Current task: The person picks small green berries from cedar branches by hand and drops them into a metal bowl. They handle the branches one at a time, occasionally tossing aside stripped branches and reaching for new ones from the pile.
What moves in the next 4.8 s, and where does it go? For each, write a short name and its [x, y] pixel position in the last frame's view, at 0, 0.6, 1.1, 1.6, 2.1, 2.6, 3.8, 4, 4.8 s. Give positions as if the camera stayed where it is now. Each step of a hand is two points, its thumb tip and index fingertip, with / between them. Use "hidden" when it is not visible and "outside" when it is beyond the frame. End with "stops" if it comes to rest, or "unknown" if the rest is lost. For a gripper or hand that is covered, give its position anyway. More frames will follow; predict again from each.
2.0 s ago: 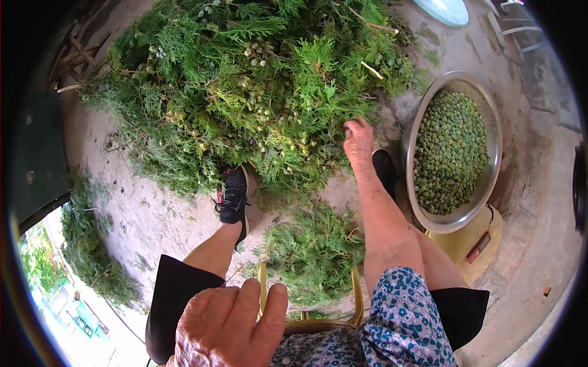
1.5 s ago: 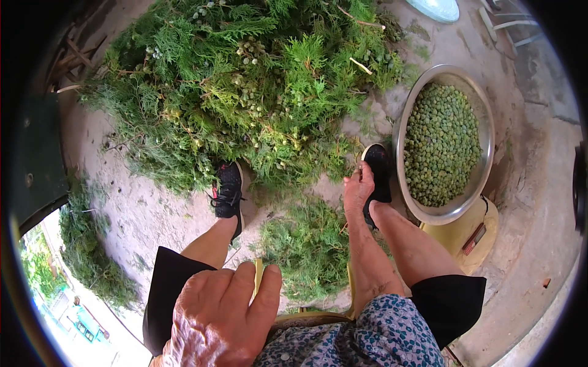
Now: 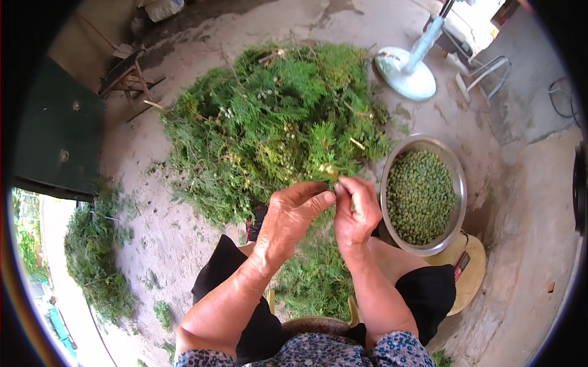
small cedar sprig with berries: [331, 174] [344, 184] [364, 191] [378, 195] [372, 189] [375, 200] hidden hidden hidden
handful of green berries: hidden hidden hidden hidden [397, 198] [426, 190] hidden hidden hidden
left hand: [329, 196]/[326, 192] [345, 197]/[336, 208] [365, 205]/[353, 214] [377, 207]/[372, 207] [366, 206]/[360, 199] [370, 215]/[376, 208] [303, 216]/[306, 197] [297, 227]/[300, 208] [297, 248]/[305, 224]
right hand: [344, 186]/[346, 179] [358, 195]/[359, 177] [382, 187]/[371, 189] [409, 179]/[392, 181] [374, 197]/[377, 178] [433, 178]/[427, 175] [343, 226]/[342, 217] [330, 232]/[328, 218] [336, 214]/[337, 210]

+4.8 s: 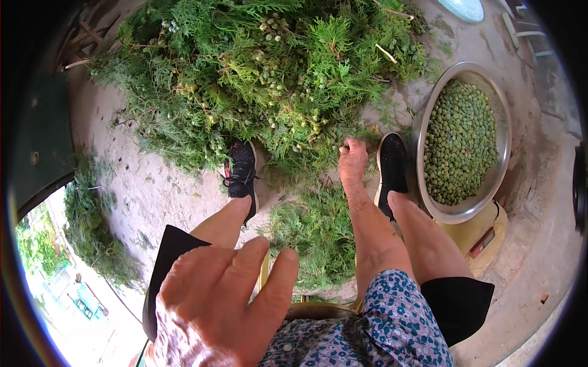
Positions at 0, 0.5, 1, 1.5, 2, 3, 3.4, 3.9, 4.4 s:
small green cedar sprig: [345, 147] [356, 136] [362, 126] [387, 132] [425, 253] hidden hidden hidden hidden
handful of green berries: hidden hidden hidden hidden [333, 245] [313, 247] [393, 245] hidden hidden
left hand: [273, 296]/[284, 260] [282, 304]/[294, 266] [286, 302]/[301, 265] [307, 279]/[309, 241] [252, 158]/[356, 164] [311, 216]/[344, 195] [398, 252]/[410, 239] [337, 208]/[360, 178] [187, 238]/[209, 198]
right hand: [346, 148]/[348, 142] [353, 136]/[358, 131] [359, 127]/[368, 119] [375, 134]/[386, 122] [327, 272]/[358, 240] [345, 216]/[345, 200] [424, 209]/[378, 200] [496, 184]/[465, 160] [320, 156]/[316, 143]

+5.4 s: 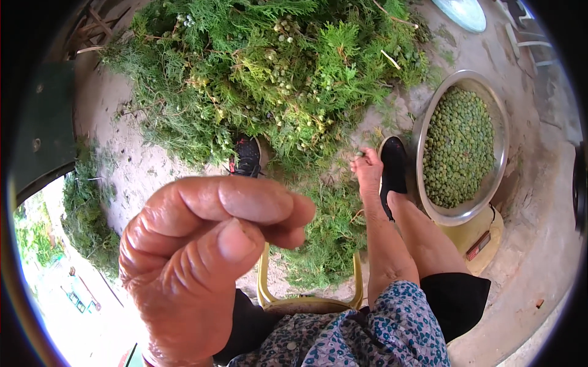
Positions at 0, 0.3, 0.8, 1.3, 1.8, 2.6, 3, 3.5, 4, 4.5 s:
yellow-green cedar branch: [301, 124] [301, 124] [301, 124] [301, 124] [301, 124] [301, 128] [306, 117] [271, 80] [247, 83] outside
left hand: [222, 236]/[252, 200] [260, 257]/[275, 202] [249, 220]/[269, 179] [208, 206]/[237, 166] [165, 204]/[200, 161] [112, 146]/[139, 111] [108, 164]/[132, 130] [234, 223]/[265, 193] [352, 247]/[374, 230] [333, 248]/[356, 221]
right hand: [353, 158]/[355, 150] [362, 172]/[365, 164] [369, 162]/[372, 157] [341, 149]/[339, 142] [331, 169]/[335, 161] [340, 96]/[344, 96] [354, 96]/[358, 93] [293, 107]/[309, 79] [317, 119]/[309, 98] outside

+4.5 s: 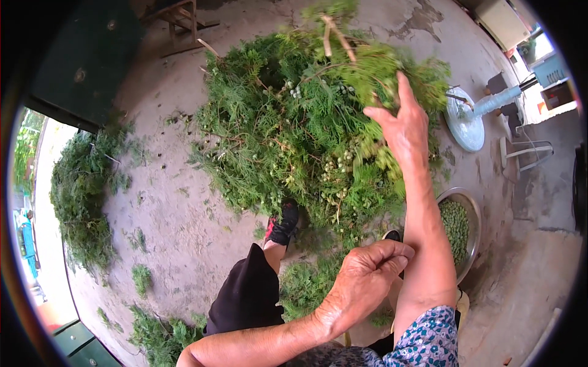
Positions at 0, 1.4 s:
yellow-green cedar branch: [369, 78] [380, 160]
left hand: [405, 263]/[411, 254] [420, 230]/[418, 217]
right hand: [379, 109]/[401, 83] [474, 212]/[466, 204]

